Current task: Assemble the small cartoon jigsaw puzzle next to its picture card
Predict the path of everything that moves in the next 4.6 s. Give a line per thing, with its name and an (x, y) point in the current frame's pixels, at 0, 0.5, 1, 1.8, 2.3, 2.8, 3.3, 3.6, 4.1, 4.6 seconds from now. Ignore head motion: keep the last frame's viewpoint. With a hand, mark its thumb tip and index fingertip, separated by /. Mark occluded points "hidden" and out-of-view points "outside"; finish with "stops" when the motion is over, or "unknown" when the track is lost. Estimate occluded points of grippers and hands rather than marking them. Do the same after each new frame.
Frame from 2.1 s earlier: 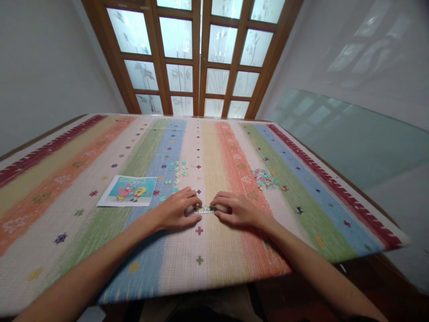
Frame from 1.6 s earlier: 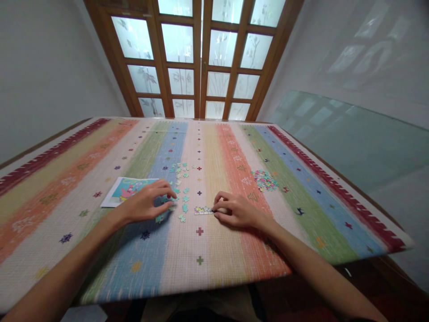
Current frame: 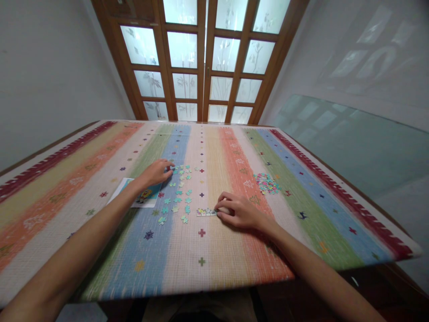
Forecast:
light green patterned jigsaw piece: (176, 209) (176, 209) (175, 210) (207, 208) (220, 211) (222, 211) (220, 211) stops
left hand: (172, 172)/(174, 171) (171, 176)/(172, 177) (173, 212)/(171, 211) (205, 208)/(203, 209) (211, 207)/(212, 208) (198, 214)/(197, 214) (197, 214)/(196, 216) (197, 214)/(196, 216) (198, 215)/(197, 216) (167, 198)/(175, 193)
right hand: (219, 214)/(216, 214) (220, 214)/(216, 214) (221, 213)/(216, 212) (219, 210)/(217, 207) (223, 210)/(226, 213) (226, 210)/(228, 212) (224, 211)/(228, 213) (224, 212)/(224, 213) (223, 212)/(222, 213) (220, 216)/(220, 214)

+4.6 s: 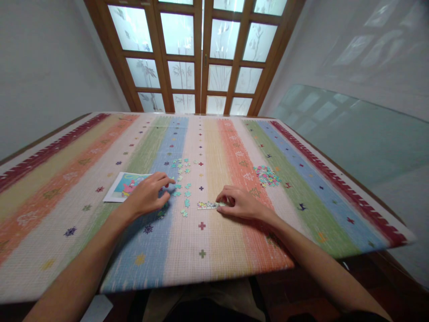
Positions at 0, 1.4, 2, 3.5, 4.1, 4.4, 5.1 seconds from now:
pale cream jigsaw piece: hidden (180, 171) (182, 170) (197, 206) stops
left hand: (165, 192)/(174, 187) (180, 171)/(178, 173) (182, 172)/(182, 171) (200, 210)/(195, 209) (199, 207)/(195, 211) (199, 206)/(196, 209) (184, 207)/(191, 200)

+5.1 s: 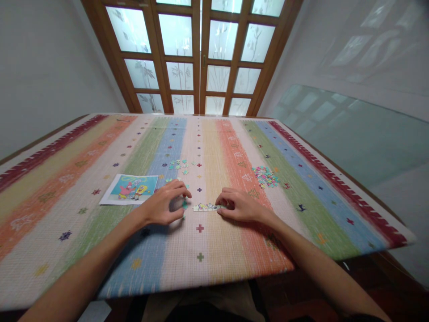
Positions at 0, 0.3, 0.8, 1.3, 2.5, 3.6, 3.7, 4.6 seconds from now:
left hand: (181, 209)/(189, 202) (168, 197)/(173, 196) (169, 190)/(170, 193) (166, 179)/(168, 178) (173, 170)/(176, 169) (190, 164)/(193, 163) (190, 163)/(194, 163) (184, 170)/(178, 172)

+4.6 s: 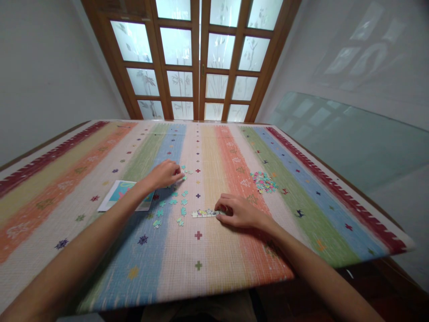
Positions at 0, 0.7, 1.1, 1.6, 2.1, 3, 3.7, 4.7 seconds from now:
pale green jigsaw piece: hidden (176, 187) (183, 194) (191, 212) stops
left hand: (183, 175)/(177, 178) (175, 188)/(175, 189) (181, 196)/(182, 198) (187, 214)/(190, 217) (191, 214)/(192, 217) (191, 217)/(192, 217) (191, 215)/(192, 217) (180, 209)/(179, 210)

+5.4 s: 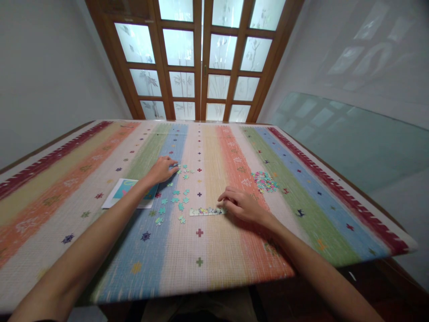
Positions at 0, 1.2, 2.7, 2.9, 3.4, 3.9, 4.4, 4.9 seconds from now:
pale green jigsaw piece: (178, 166) (217, 205) (225, 210) stops
left hand: (178, 168)/(178, 168) (218, 210)/(211, 204) (197, 215)/(198, 216) (197, 215)/(198, 216) (197, 215)/(198, 216) (197, 215)/(197, 217) (192, 182)/(193, 180) (193, 174)/(193, 174)
right hand: (224, 203)/(220, 206) (219, 203)/(217, 202) (230, 208)/(226, 210) (229, 209)/(228, 211) (228, 209)/(230, 210) (227, 209)/(227, 210) (226, 209)/(227, 211) (225, 200)/(226, 205)

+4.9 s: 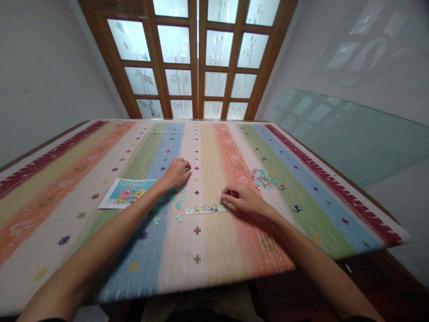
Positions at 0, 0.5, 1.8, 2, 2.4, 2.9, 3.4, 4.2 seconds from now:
pale green jigsaw piece: (189, 170) (217, 192) (226, 207) stops
left hand: (190, 172)/(190, 172) (214, 195)/(215, 194) (189, 211)/(186, 212) (189, 212)/(186, 213) (190, 212)/(186, 214) (190, 212)/(187, 214) (184, 200)/(185, 200) (180, 218)/(175, 218)
right hand: (222, 198)/(223, 203) (220, 196)/(221, 195) (228, 207)/(228, 208) (229, 207)/(230, 209) (230, 208)/(229, 209) (227, 209)/(230, 209) (227, 204)/(229, 208) (225, 197)/(227, 201)

